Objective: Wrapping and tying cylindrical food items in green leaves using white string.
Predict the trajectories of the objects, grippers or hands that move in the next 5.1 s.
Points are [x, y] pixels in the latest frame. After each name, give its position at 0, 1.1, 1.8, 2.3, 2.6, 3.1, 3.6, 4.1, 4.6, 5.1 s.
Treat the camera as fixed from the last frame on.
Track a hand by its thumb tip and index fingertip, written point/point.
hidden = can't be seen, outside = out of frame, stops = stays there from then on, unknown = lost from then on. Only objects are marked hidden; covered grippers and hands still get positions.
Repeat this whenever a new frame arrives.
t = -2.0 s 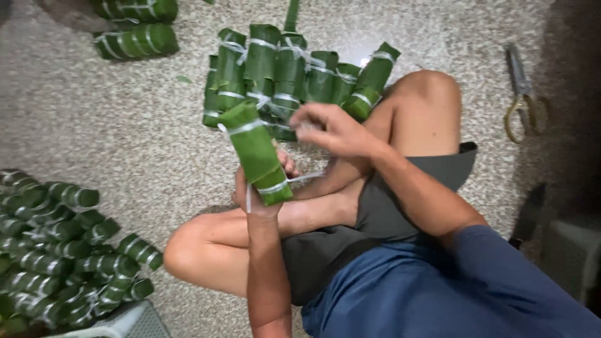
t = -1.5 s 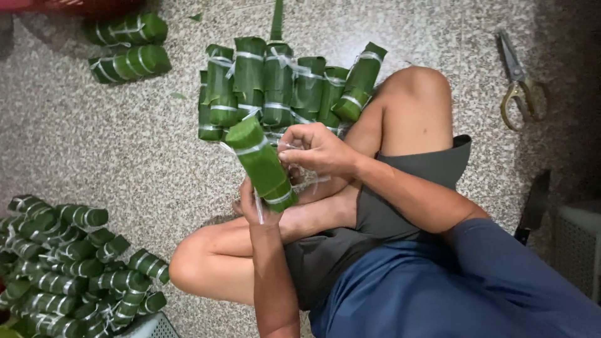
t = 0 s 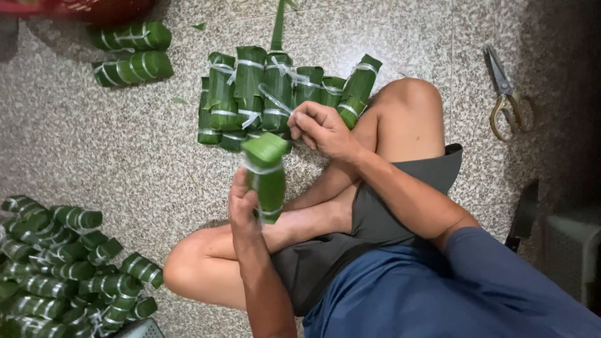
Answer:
green leaf-wrapped roll: [267, 177] [245, 161] [313, 176] [277, 183] [272, 177] [273, 160] [312, 189] [285, 153] [295, 145] [278, 165]
white tying string: [279, 103] [342, 128] [311, 159] [312, 143] [296, 167] [284, 199] [294, 181] [296, 160] [311, 147] [290, 167]
left hand: [256, 193]/[260, 165] [235, 177]/[228, 151] [295, 193]/[291, 150] [264, 196]/[274, 185] [262, 193]/[264, 170] [277, 180]/[259, 159] [308, 211]/[298, 183] [276, 166]/[275, 158] [279, 164]/[276, 147] [250, 151]/[255, 147]
right hand: [297, 117]/[289, 125] [386, 121]/[382, 137] [326, 103]/[318, 104] [329, 136]/[331, 119] [310, 169]/[302, 170] [297, 210]/[292, 210] [285, 167]/[292, 162] [299, 165]/[303, 157] [295, 160]/[294, 144] [289, 182]/[289, 160]

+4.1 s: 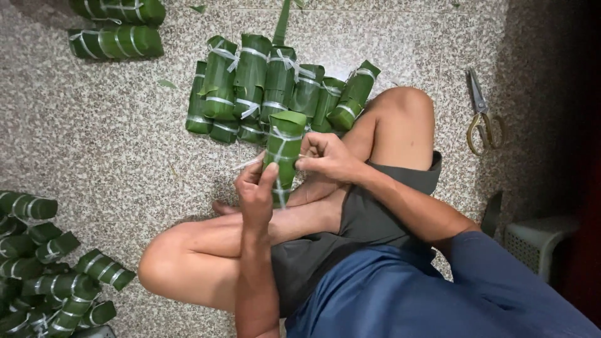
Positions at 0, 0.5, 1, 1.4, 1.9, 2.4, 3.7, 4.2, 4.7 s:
green leaf-wrapped roll: [283, 153] [297, 146] [269, 167] [269, 169] [269, 159] [286, 156] [286, 179] [286, 152] [287, 149]
white tying string: [293, 161] [310, 150] [284, 169] [285, 172] [281, 168] [277, 147] hidden [288, 155] [299, 179]
left hand: [274, 166]/[273, 157] [281, 162]/[280, 145] [240, 150]/[246, 147] [236, 153]/[242, 150] [235, 151]/[242, 148] [260, 150]/[263, 148] [257, 161]/[265, 153] [286, 155]/[285, 151] [291, 160]/[292, 166]
right hand: [296, 167]/[300, 160] [293, 161]/[293, 146] [281, 184]/[283, 162] [282, 183]/[297, 171] [282, 177]/[298, 171] [292, 156]/[306, 153] [249, 160]/[243, 166] [294, 154]/[304, 155] [295, 151]/[299, 146]

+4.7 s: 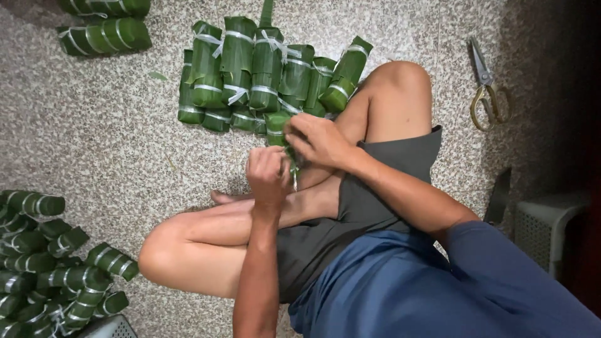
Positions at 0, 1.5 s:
white tying string: [293, 171] [268, 157]
left hand: [286, 152]/[286, 158] [270, 146]/[269, 149]
right hand: [288, 143]/[292, 138] [293, 159]/[300, 155]

